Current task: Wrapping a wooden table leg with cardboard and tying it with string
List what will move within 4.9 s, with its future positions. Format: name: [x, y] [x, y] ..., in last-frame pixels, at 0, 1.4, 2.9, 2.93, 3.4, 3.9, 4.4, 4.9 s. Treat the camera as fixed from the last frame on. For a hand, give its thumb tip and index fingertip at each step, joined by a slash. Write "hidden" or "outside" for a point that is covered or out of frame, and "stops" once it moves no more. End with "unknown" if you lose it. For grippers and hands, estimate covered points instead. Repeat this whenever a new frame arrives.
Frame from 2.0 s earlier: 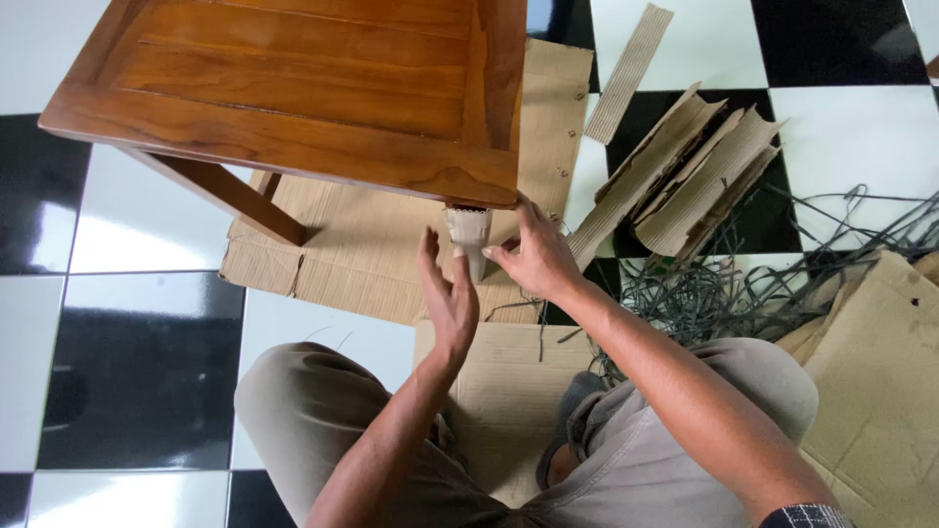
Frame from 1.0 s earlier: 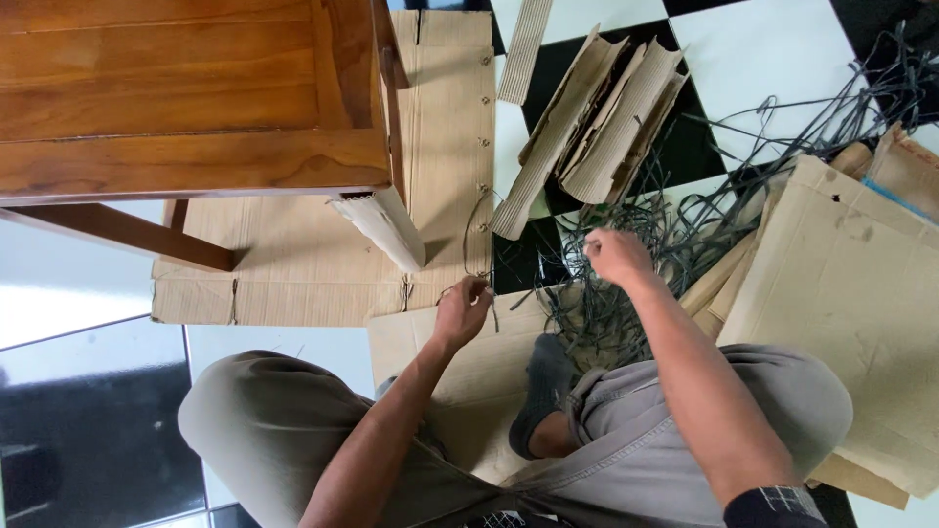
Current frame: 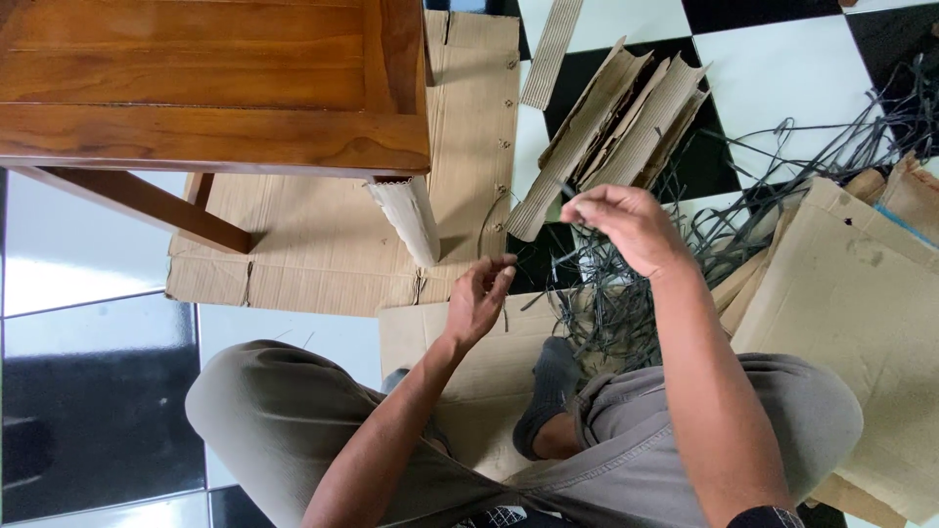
dark plastic string: [552, 252] [444, 191] [382, 196] [381, 197] [392, 223] stops
corrugated cardboard sleeve: [406, 219] [421, 217] [405, 228] [405, 229] [402, 236] [392, 228] [383, 218] [374, 221]
left hand: [510, 273]/[514, 263] [432, 225]/[385, 183] [389, 216]/[389, 205] [386, 214]/[386, 205] [386, 228]/[390, 232] [396, 226]/[403, 229] [394, 227]/[401, 234] [390, 231]/[395, 233]
right hand: [581, 207]/[571, 201] [454, 185]/[457, 171] [407, 224]/[419, 190] [405, 223]/[418, 189] [387, 212]/[433, 199] [402, 219]/[416, 194] [383, 214]/[418, 196] [431, 210]/[435, 218]

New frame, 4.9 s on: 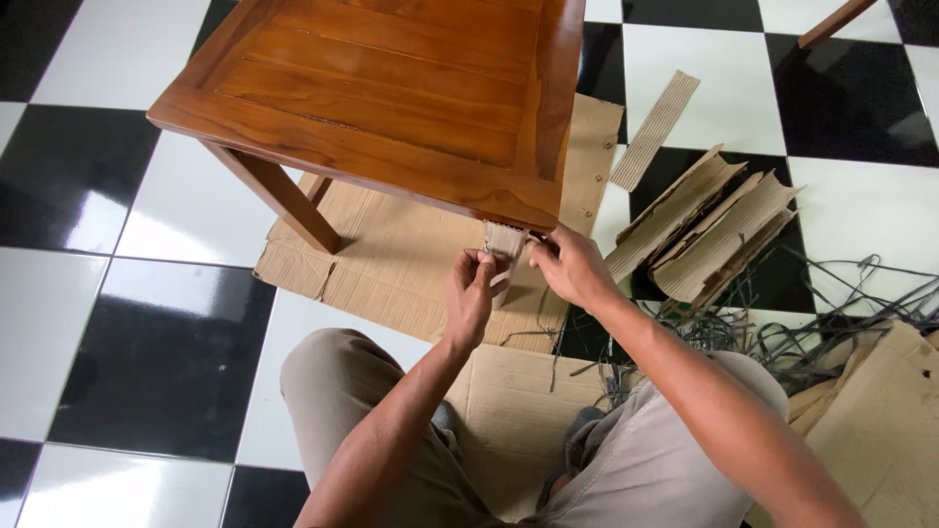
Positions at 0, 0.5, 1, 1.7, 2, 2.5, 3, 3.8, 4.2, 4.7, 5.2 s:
left hand: [490, 257]/[492, 260] [480, 241]/[484, 243] [502, 249]/[501, 256] [516, 265]/[514, 270] [521, 265]/[519, 269] [523, 279]/[514, 268] [511, 267]/[510, 270] [521, 273]/[522, 274] [516, 268]/[515, 273] [518, 267]/[518, 271] [520, 277]/[518, 282]
right hand: [532, 248]/[532, 255] [536, 244]/[525, 242] [522, 272]/[515, 275] [529, 279]/[525, 289] [522, 258]/[518, 255] [514, 263]/[514, 264] [523, 275]/[521, 279] [533, 279]/[541, 282] [534, 282]/[536, 284] [526, 279]/[525, 274] [525, 270]/[522, 270]

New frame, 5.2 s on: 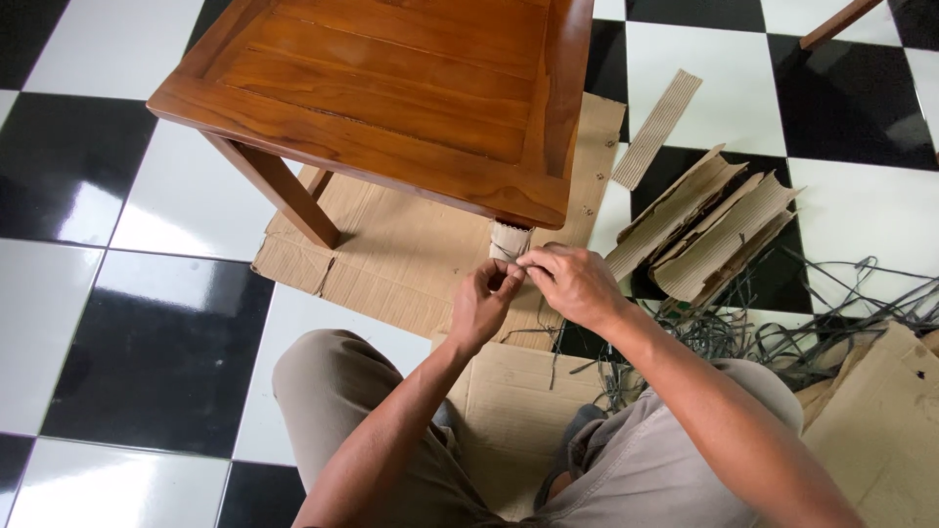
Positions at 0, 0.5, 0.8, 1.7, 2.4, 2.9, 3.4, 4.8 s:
left hand: [522, 276]/[520, 281] [499, 257]/[510, 252] [506, 260]/[509, 259] [512, 271]/[513, 265] [494, 246]/[497, 251] [478, 244]/[482, 249] [500, 277]/[503, 275] [525, 271]/[522, 278]
right hand: [528, 269]/[525, 269] [521, 264]/[517, 265] [524, 266]/[525, 259] [525, 270]/[521, 266] [530, 255]/[527, 254] [524, 251]/[529, 250] [530, 241]/[535, 248] [529, 254]/[519, 249]

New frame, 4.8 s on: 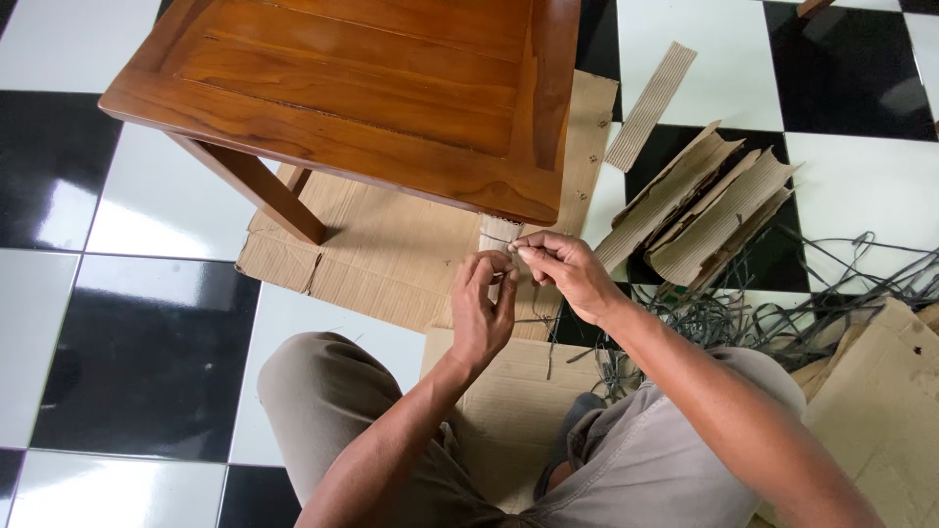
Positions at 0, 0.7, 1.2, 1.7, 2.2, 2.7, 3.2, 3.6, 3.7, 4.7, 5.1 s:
left hand: [517, 269]/[515, 275] [504, 256]/[507, 251] [503, 246]/[509, 244] [506, 252]/[511, 247] [505, 254]/[510, 248] [504, 252]/[503, 250] [505, 260]/[506, 251] [505, 254]/[504, 252] [504, 252]/[503, 251] [502, 247]/[503, 246] [517, 248]/[518, 251]
right hand: [521, 250]/[511, 245] [520, 249]/[515, 244] [523, 248]/[515, 243] [527, 247]/[531, 246] [525, 245]/[520, 244] [520, 253]/[519, 254] [519, 256]/[514, 254] [519, 255]/[516, 254] [520, 256]/[518, 254] [530, 263]/[534, 263] [526, 263]/[530, 266]

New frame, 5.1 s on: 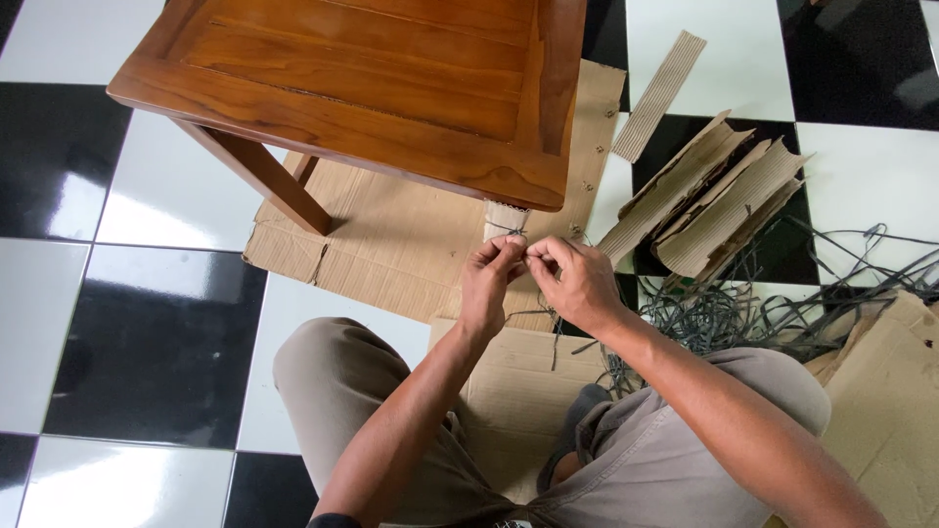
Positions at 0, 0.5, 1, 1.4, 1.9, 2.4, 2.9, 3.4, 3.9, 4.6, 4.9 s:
thin brownish string: hidden hidden hidden [573, 281] [573, 281] [573, 281] [573, 281] [573, 281] [573, 281] [573, 281] [567, 310]
left hand: [522, 241]/[522, 244] [519, 239]/[520, 243] [517, 243]/[516, 249] [514, 242]/[511, 250] [520, 246]/[516, 253] [514, 251]/[512, 261] [513, 281]/[510, 285] [524, 335]/[523, 327] [512, 355]/[511, 346] [510, 354]/[509, 345] [512, 346]/[509, 341]
right hand: [531, 256]/[535, 260] [525, 261]/[527, 266] [517, 284]/[521, 287] [524, 273]/[527, 274] [518, 280]/[513, 283] [510, 300]/[506, 297] [565, 332]/[564, 331] [617, 342]/[621, 329] [558, 341]/[555, 333] [547, 338]/[538, 328] [548, 330]/[538, 322]

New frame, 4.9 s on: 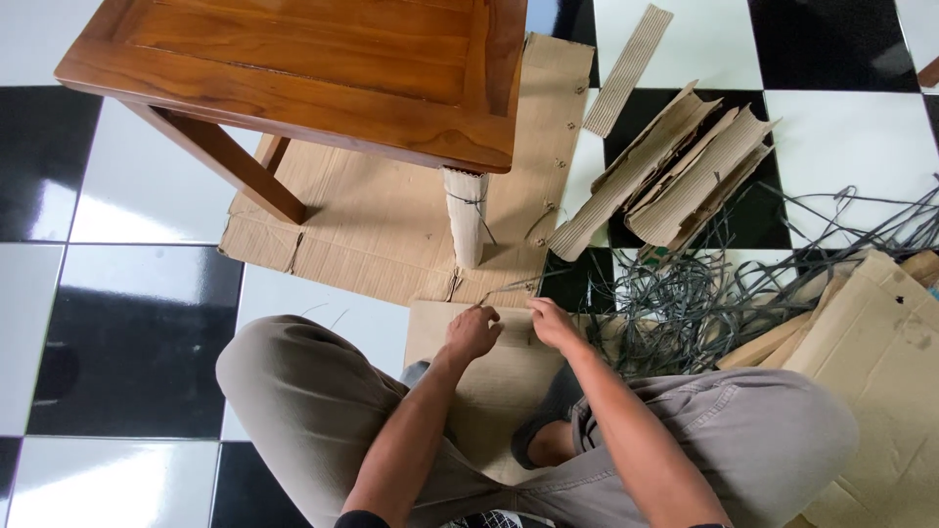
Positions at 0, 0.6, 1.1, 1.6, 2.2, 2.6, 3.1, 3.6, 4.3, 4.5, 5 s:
thin brownish string: [521, 264] [484, 332] [498, 324] [503, 311] [478, 293] [479, 207] [429, 195] [412, 230] [427, 290] [413, 262] [418, 269]
left hand: [498, 326]/[495, 322] [490, 291]/[490, 286] [495, 284]/[492, 284] [505, 285]/[501, 289] [427, 248]/[430, 255] [451, 210]/[449, 190] [461, 224]/[463, 216] [443, 247]/[447, 253] [481, 266]/[481, 270] [464, 252]/[464, 258] [486, 260]/[483, 264]
right hand: [535, 311]/[525, 304] [502, 371]/[503, 376] [529, 355]/[536, 353] [512, 300]/[508, 305] [580, 261]/[587, 272] [520, 204]/[520, 204] [495, 206]/[503, 221] [503, 238]/[508, 247] [485, 288]/[482, 292] [496, 265]/[494, 270] [496, 278]/[488, 284]

